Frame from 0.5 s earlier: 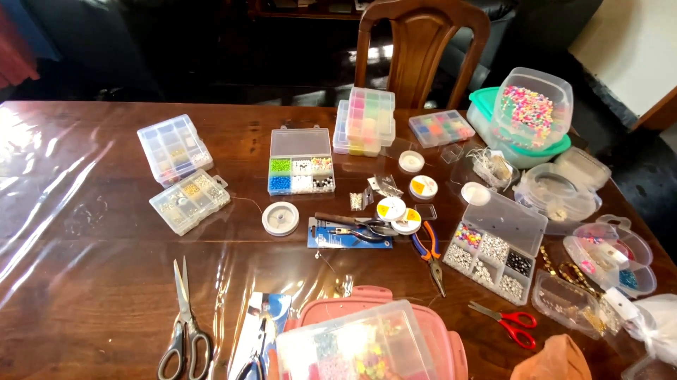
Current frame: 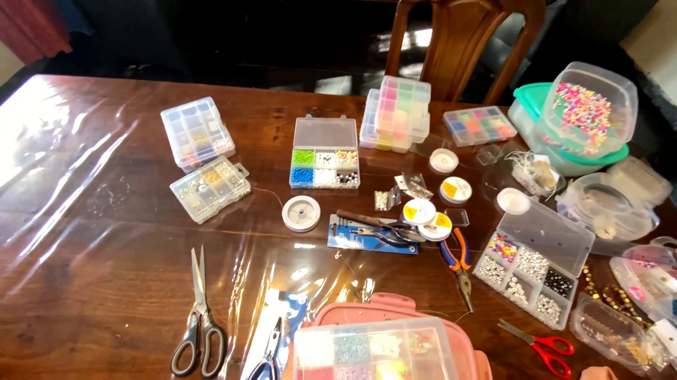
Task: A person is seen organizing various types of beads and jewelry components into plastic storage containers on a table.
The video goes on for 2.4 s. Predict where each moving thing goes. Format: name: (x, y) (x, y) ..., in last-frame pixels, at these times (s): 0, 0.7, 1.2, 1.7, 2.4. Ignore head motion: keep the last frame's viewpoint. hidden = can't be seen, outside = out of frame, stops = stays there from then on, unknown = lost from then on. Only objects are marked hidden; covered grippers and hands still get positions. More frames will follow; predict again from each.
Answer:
large clear compartment bead box: hidden (271, 285) (238, 254) (249, 248) (233, 257)

